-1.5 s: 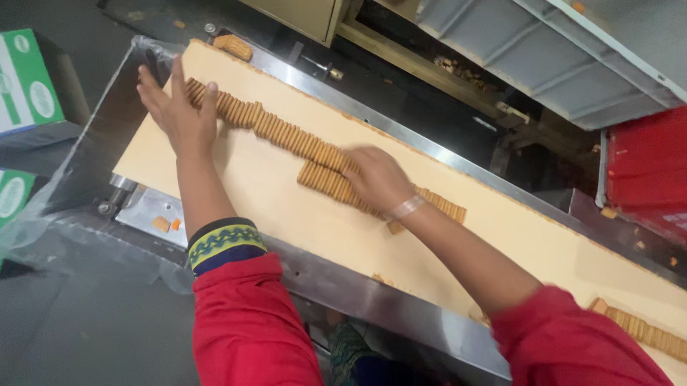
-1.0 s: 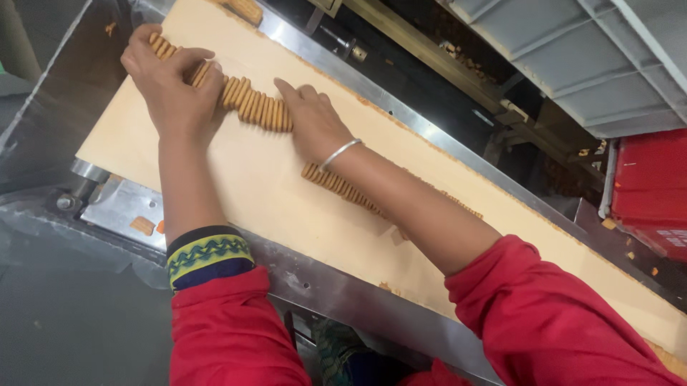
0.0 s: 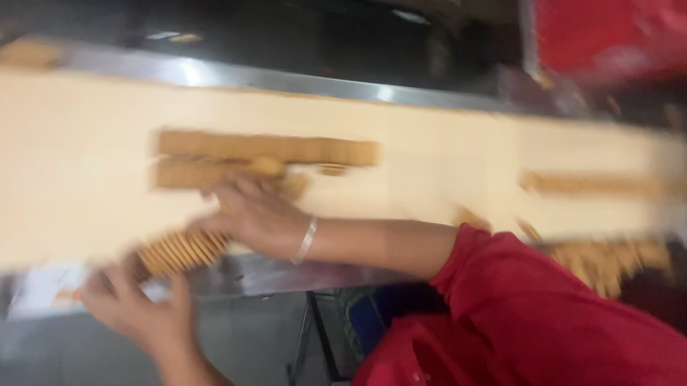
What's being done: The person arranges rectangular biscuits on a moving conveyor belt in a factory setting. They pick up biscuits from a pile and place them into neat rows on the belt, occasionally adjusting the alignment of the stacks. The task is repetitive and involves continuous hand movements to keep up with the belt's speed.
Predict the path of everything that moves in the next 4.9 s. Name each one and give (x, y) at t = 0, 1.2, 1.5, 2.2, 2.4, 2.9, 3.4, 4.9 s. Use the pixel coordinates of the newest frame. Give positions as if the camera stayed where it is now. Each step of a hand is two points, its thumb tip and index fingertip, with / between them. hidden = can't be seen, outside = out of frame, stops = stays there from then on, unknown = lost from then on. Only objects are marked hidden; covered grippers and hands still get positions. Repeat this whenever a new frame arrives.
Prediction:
short row of biscuits: (180, 253) (647, 222) (583, 209) stops
double row of biscuits: (258, 159) (258, 159) (258, 159) (197, 184) (213, 171) (248, 183) (349, 180) (595, 136)
left hand: (180, 268)/(140, 257) (589, 237)/(592, 215) (320, 228)/(295, 213) (156, 167)/(139, 152) (189, 161)/(164, 145) (214, 181)/(184, 170) (298, 178)/(270, 177) (566, 137)/(541, 107)
right hand: (223, 236)/(193, 237) (653, 231)/(670, 199) (458, 233)/(455, 209) (297, 206)/(297, 156) (286, 198)/(293, 155) (306, 198)/(311, 160) (379, 193)/(383, 156) (622, 158)/(638, 124)

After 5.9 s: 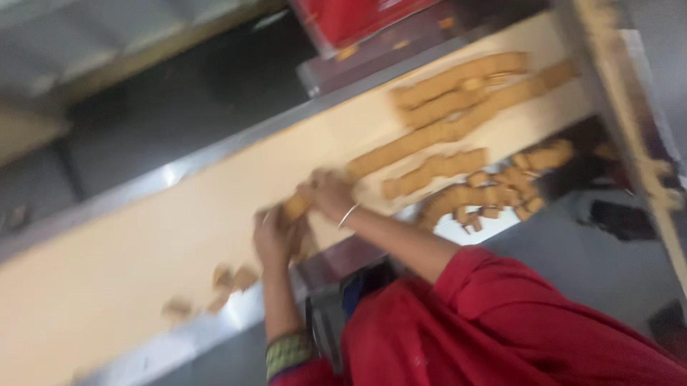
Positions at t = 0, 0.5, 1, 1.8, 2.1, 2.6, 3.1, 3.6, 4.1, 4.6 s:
short row of biscuits: (435, 169) (435, 169) (435, 169) (435, 169) (435, 169) (435, 169) (435, 169) (426, 247) (379, 240) (394, 273)
stack of biscuits: (297, 205) outside outside hidden hidden hidden hidden hidden hidden hidden
stack of biscuits: (378, 160) (378, 160) (378, 160) (332, 192) (317, 198) (547, 221) outside hidden hidden hidden
left hand: (294, 222)/(280, 203) (601, 216)/(605, 180) outside (308, 211)/(296, 191) (312, 214)/(301, 194) (520, 236)/(514, 203) outside (407, 250)/(378, 242) (358, 261)/(349, 246) (384, 291)/(374, 272)
right hand: (306, 199)/(299, 192) (641, 197)/(645, 180) outside (367, 181)/(350, 166) (337, 201)/(321, 180) (553, 213)/(556, 196) outside (473, 268)/(469, 248) (410, 233)/(397, 220) (419, 270)/(408, 255)

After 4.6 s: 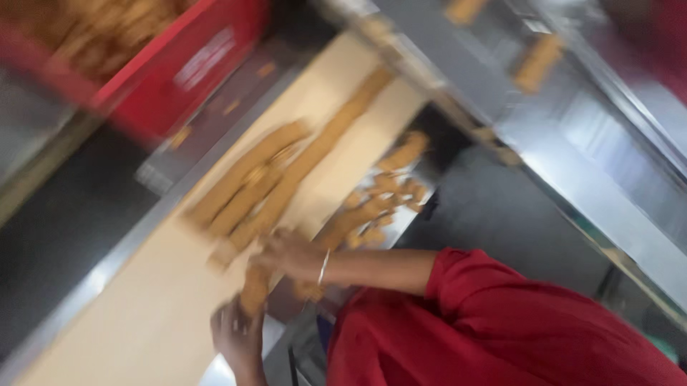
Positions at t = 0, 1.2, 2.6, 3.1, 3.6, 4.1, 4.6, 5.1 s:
handful of loose biscuits: outside outside outside (345, 271) (484, 160) hidden hidden hidden
stack of biscuits: hidden hidden hidden hidden hidden (243, 283) (243, 283) (237, 305)
left hand: (263, 307)/(237, 295) (409, 186)/(392, 166) outside (331, 264)/(329, 260) (496, 154)/(484, 143) (363, 249)/(335, 250) (251, 348)/(231, 351) (234, 337)/(206, 335)
right hand: (276, 268)/(254, 261) (396, 175)/(384, 160) outside (348, 276)/(336, 254) (488, 151)/(478, 143) (422, 174)/(419, 150) (223, 333)/(201, 335) (251, 318)/(234, 314)

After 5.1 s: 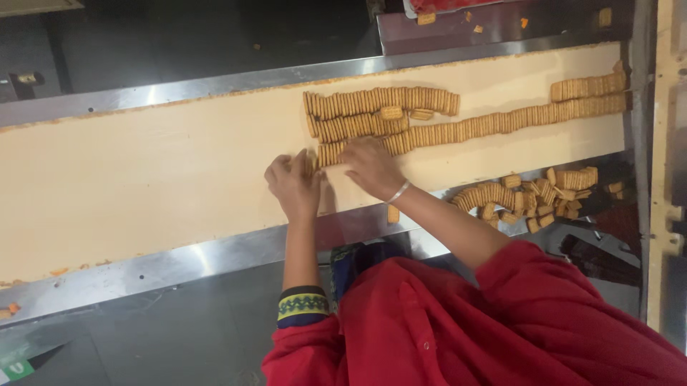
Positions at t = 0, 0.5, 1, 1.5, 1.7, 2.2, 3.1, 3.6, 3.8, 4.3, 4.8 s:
stack of biscuits: (331, 154) (308, 184) (341, 187) outside outside outside hidden hidden hidden hidden hidden
stack of biscuits: hidden (397, 141) (397, 141) (397, 141) (397, 141) (397, 141) (353, 175) (519, 213) outside outside outside
left hand: (316, 174)/(304, 153) (297, 209)/(289, 178) (331, 204)/(315, 182) outside outside (664, 214)/outside (335, 192)/(324, 166) (479, 225)/(474, 195) (660, 248)/outside outside (484, 191)/(485, 177)
right hand: (346, 172)/(340, 157) (340, 197)/(322, 166) (361, 184)/(351, 170) outside outside (684, 189)/outside (362, 186)/(354, 152) (508, 215)/(519, 188) (678, 239)/outside outside (513, 195)/(515, 171)

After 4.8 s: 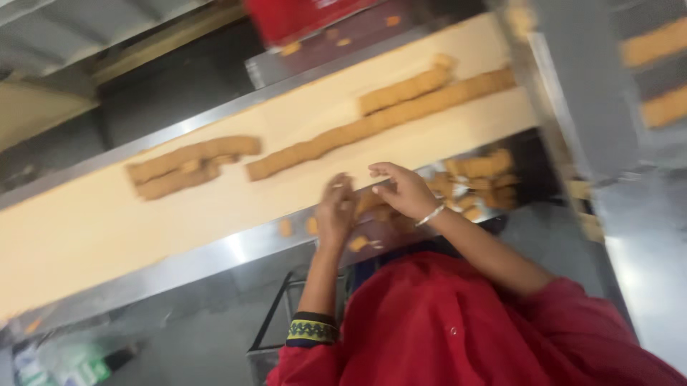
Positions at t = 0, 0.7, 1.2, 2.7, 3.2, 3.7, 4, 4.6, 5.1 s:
stack of biscuits: (275, 163) (246, 205) (446, 200) hidden hidden hidden hidden hidden hidden
stack of biscuits: hidden (300, 158) (300, 158) (301, 186) (306, 215) outside outside hidden hidden
left hand: (354, 194)/(348, 181) (262, 224)/(243, 209) (412, 218)/(400, 186) (286, 215)/(278, 190) (305, 234)/(290, 212) (648, 292)/outside (675, 279)/(664, 273) (349, 229)/(344, 216) (180, 235)/(169, 212)
right hand: (377, 191)/(373, 169) (278, 213)/(267, 193) (439, 205)/(438, 177) (333, 177)/(332, 171) (326, 213)/(315, 193) outside outside (440, 249)/(435, 239) (245, 231)/(236, 207)

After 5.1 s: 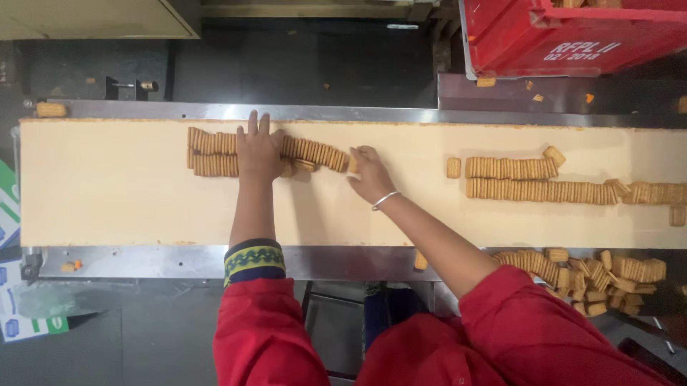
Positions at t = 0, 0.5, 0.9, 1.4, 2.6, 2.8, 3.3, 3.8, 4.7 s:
stack of biscuits: (317, 153) (375, 197) (388, 235) outside hidden hidden hidden hidden hidden
stack of biscuits: hidden (206, 194) (206, 194) (206, 194) (206, 194) (206, 194) (206, 194) (227, 196) (368, 251)
single biscuit: hidden (295, 228) (295, 228) (295, 228) (295, 228) (282, 241) (248, 223) hidden hidden
left hand: (284, 162)/(279, 134) (344, 208)/(348, 186) (362, 242)/(364, 223) outside (268, 268)/(254, 256) (247, 240)/(247, 227) (231, 222)/(226, 213) (183, 227)/(164, 197) (351, 294)/(335, 270)
right hand: (352, 177)/(352, 150) (395, 210)/(390, 177) (396, 242)/(397, 217) outside (338, 256)/(332, 251) (288, 252)/(281, 234) (248, 232)/(246, 213) (232, 231)/(231, 199) (385, 266)/(375, 242)

